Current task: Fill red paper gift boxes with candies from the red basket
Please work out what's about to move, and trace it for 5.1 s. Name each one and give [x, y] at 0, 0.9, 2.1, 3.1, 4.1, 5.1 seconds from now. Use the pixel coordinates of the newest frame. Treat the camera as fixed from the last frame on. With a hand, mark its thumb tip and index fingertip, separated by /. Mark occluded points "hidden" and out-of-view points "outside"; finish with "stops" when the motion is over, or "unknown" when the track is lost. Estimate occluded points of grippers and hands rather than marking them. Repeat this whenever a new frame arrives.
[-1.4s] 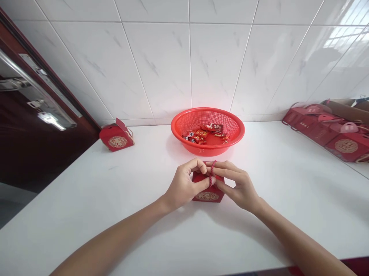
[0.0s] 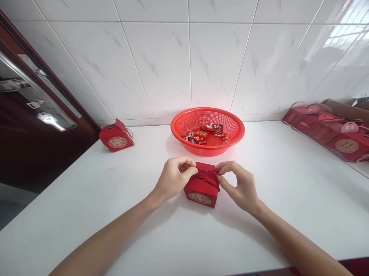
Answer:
red gift box with dark red cord: [203, 185] [204, 185] [207, 190] [204, 193] [204, 194] [205, 197]
left hand: [196, 169]/[194, 173] [196, 176]/[196, 179] [193, 178]/[192, 184] [189, 183]/[184, 190] [193, 186]/[189, 189] [193, 185]/[202, 176]
right hand: [221, 174]/[221, 177] [220, 177]/[220, 181] [216, 183]/[222, 188] [223, 192]/[219, 193] [222, 192]/[221, 193] [220, 191]/[206, 184]

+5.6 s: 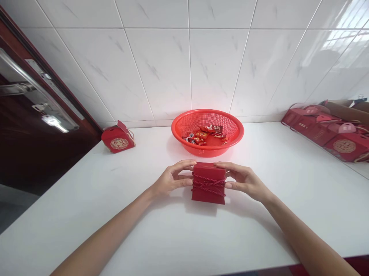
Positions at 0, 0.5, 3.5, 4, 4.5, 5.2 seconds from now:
red gift box with dark red cord: [209, 183] [211, 176] [314, 142] stops
red gift box with tan cord: [118, 139] [118, 139] [118, 139] [122, 139] [124, 139] [200, 179]
left hand: [194, 182]/[197, 164] [196, 172]/[198, 161] [127, 157]/[126, 159] unknown
right hand: [225, 185]/[216, 165] [224, 172]/[216, 161] unknown

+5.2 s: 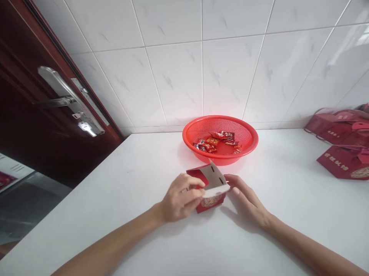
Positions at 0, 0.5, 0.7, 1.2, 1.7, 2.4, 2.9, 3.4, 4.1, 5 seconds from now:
red gift box with tan cord: [209, 189] [223, 184] [221, 183] [217, 185] [214, 186] [214, 186] [217, 182] stops
left hand: [200, 193]/[205, 198] [215, 199]/[227, 195] [211, 181]/[220, 177] [213, 178]/[216, 173] [200, 186]/[208, 171] [202, 193]/[212, 163] [202, 187]/[208, 163] [189, 151]/[190, 157] [209, 160]/[205, 153] [227, 155]/[227, 154]
right hand: [232, 186]/[223, 178] [235, 190]/[229, 170] [232, 191]/[229, 170] [232, 198]/[237, 171] [230, 195]/[230, 170] [230, 191]/[230, 171] [248, 179]/[241, 164] [239, 174]/[234, 181] [233, 180]/[233, 188] [234, 185]/[230, 189]

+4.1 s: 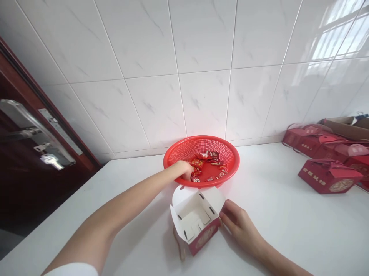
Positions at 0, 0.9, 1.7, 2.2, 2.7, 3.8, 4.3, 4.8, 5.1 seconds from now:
left hand: [194, 187]/[189, 179] [214, 178]/[214, 176] [193, 180]/[196, 172] unknown

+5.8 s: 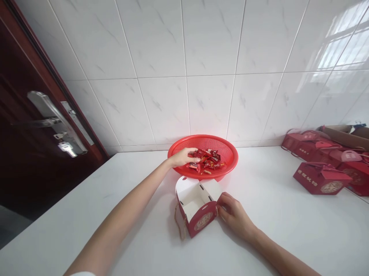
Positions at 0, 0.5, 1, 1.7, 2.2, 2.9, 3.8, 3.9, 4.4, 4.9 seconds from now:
handful of wrapped candies: [196, 156] [196, 154] [196, 152] [203, 152] [205, 154] [202, 157] [202, 155] [202, 155] [203, 154] [206, 153]
left hand: [204, 162]/[203, 156] [203, 158]/[201, 154] [202, 156]/[199, 153] [200, 150]/[201, 152] [201, 157]/[202, 152] [200, 162]/[204, 153] [199, 156]/[199, 150] [199, 156]/[199, 150] [201, 159]/[199, 153] [200, 152]/[200, 150]
right hand: [218, 206]/[218, 212] [225, 162]/[222, 160] [200, 150]/[206, 153] [206, 149]/[208, 147] [205, 151]/[207, 151] [201, 159]/[202, 150] [205, 151]/[206, 146] [203, 151]/[205, 147] [204, 156]/[203, 147] [206, 149]/[207, 146]

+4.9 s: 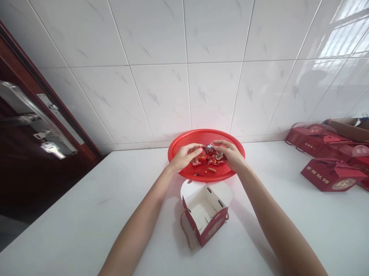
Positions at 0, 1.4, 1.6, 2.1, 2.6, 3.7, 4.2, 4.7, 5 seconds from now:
handful of wrapped candies: [212, 151] [221, 146] [225, 145] [231, 142] [231, 143] stops
left hand: [206, 150]/[204, 148] [205, 150]/[204, 150] [206, 154]/[204, 153] [218, 155]/[217, 156] [220, 153]/[217, 154] unknown
right hand: [211, 147]/[212, 143] [219, 140]/[221, 140] [225, 140]/[227, 138] [228, 135]/[232, 137] [231, 139]/[233, 137] [229, 139]/[232, 138] stops

